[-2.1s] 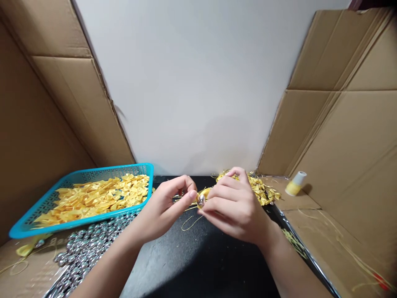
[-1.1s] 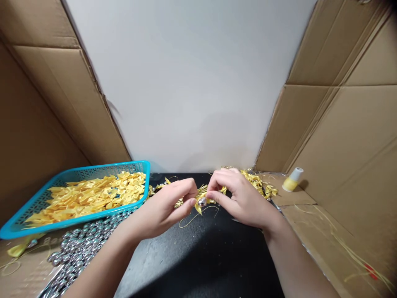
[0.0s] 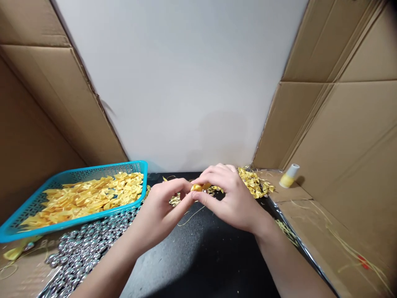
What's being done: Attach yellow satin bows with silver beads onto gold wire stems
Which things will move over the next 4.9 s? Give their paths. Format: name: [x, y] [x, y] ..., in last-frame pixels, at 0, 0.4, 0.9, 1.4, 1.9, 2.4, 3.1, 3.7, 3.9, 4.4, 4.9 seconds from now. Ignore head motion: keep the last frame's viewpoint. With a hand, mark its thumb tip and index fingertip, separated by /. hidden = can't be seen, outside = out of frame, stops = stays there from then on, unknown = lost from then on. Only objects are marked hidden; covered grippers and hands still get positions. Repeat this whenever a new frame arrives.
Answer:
yellow satin bow with silver bead: [198, 188] [201, 190] [199, 187] [195, 185] [197, 183] [193, 181] stops
left hand: [196, 191]/[191, 204] [198, 193]/[192, 204] [199, 187]/[195, 202] [193, 183]/[190, 197] [193, 185]/[192, 200] [188, 181]/[187, 203] [187, 182]/[185, 205] [189, 183]/[184, 206] [188, 182]/[183, 205] stops
right hand: [194, 193]/[193, 190] [201, 180]/[201, 191] [200, 181]/[201, 182] [202, 184]/[205, 196] [200, 187]/[206, 192] [196, 187]/[201, 198] [193, 195]/[199, 200] [194, 192]/[192, 200] [194, 189]/[191, 209] [193, 193]/[188, 205] [200, 189]/[203, 204]

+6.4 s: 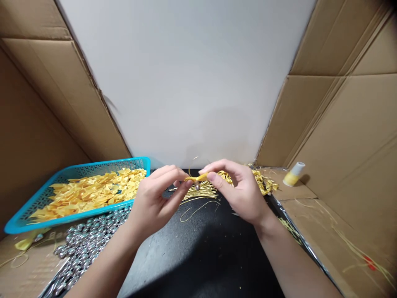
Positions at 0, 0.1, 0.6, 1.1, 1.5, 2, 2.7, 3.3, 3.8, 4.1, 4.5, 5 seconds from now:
yellow satin bow with silver bead: [197, 180] [199, 182] [200, 181] [198, 179] [228, 169] hidden hidden hidden hidden hidden hidden hidden
thin gold thread: [195, 211] [195, 211] [195, 211] [195, 211] [195, 211] [195, 211] [195, 211] [185, 231] [178, 245] [185, 247] [175, 251] [180, 270]
left hand: [191, 182]/[190, 189] [192, 183]/[193, 186] [194, 176]/[197, 179] [187, 178]/[190, 181] [198, 180]/[194, 178] [196, 185]/[192, 185] [196, 241]/[195, 216] [168, 232]/[169, 229] [185, 243]/[188, 231] [188, 230]/[197, 220] [175, 231]/[182, 227] [181, 229]/[180, 244]
right hand: [207, 175]/[203, 177] [207, 175]/[202, 172] [209, 178]/[204, 182] [215, 180]/[212, 185] [227, 165]/[226, 163] [255, 150]/[252, 149] [235, 204]/[232, 205] [180, 220]/[185, 214] [186, 220]/[186, 226] [190, 226]/[190, 233] [190, 229]/[187, 228] [186, 231]/[180, 232]

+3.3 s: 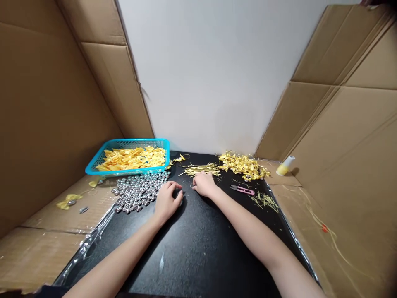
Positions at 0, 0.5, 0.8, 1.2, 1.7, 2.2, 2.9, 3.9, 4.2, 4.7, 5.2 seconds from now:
thin gold thread: [195, 187] [194, 187] [198, 187] [192, 190] [192, 201] [192, 202] hidden [195, 195] stops
left hand: [182, 190]/[182, 189] [194, 196]/[196, 191] [197, 187]/[202, 185] [188, 187]/[191, 188] [191, 189]/[189, 199] [192, 187]/[196, 187] [197, 196]/[194, 204] [191, 195]/[191, 203] [191, 197]/[190, 206] [192, 199]/[190, 209] [191, 196]/[189, 205]
right hand: [189, 186]/[193, 183] [195, 184]/[194, 188] [197, 188]/[197, 192] [197, 189]/[195, 189] [194, 191]/[190, 191] [196, 195]/[194, 197] [196, 196]/[196, 199] [196, 195]/[197, 198] [198, 193]/[198, 197] [196, 195]/[197, 197] [195, 197]/[196, 198]

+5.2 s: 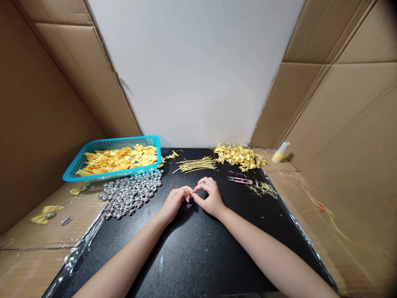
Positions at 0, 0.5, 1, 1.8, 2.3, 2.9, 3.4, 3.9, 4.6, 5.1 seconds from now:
thin gold thread: [191, 193] [192, 193] [192, 192] [193, 190] [192, 191] [192, 191] [192, 190] [194, 184] [192, 187] [195, 189]
left hand: [188, 193]/[186, 203] [188, 193]/[187, 204] [189, 194]/[187, 203] [189, 188]/[190, 197] [189, 184]/[187, 196] [190, 185]/[189, 195] [185, 182]/[189, 186] [183, 180]/[188, 178] [183, 188]/[183, 185] [194, 190]/[192, 197]
right hand: [193, 194]/[193, 195] [192, 194]/[193, 194] [193, 193]/[192, 194] [198, 186]/[196, 189] [194, 190]/[196, 188] [196, 189]/[196, 190] [199, 189]/[197, 190] [202, 186]/[200, 188] [203, 183]/[201, 185] [197, 188]/[197, 189]

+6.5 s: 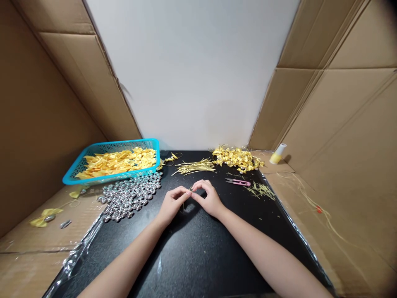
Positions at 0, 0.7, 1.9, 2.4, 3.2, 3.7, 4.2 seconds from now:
thin gold thread: [189, 199] [190, 195] [189, 200] [187, 200] [196, 201] [197, 198] [193, 192]
left hand: [192, 192]/[192, 197] [191, 194]/[188, 199] [191, 194]/[188, 199] [189, 190]/[192, 192] [193, 196]/[189, 203] [197, 198]/[198, 188] [191, 188]/[194, 194]
right hand: [191, 193]/[193, 194] [194, 190]/[195, 191] [192, 193]/[195, 189] [192, 193]/[195, 189] [196, 198]/[197, 191] [195, 197]/[198, 187] [193, 195]/[199, 187]

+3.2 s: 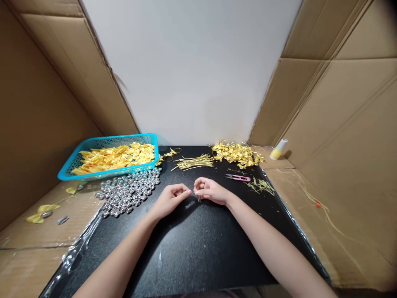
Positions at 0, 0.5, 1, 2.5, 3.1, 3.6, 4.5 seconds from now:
thin gold thread: [196, 196] [197, 193] [192, 188] [193, 189] stops
left hand: [192, 191]/[189, 198] [197, 193]/[197, 184] [190, 184]/[193, 189] [194, 190]/[191, 194] [193, 189]/[191, 193] [192, 188]/[191, 189] [195, 193]/[190, 190]
right hand: [195, 194]/[197, 187] [194, 193]/[197, 183] [193, 191]/[198, 183] [191, 187]/[194, 189] [191, 189]/[192, 191] stops

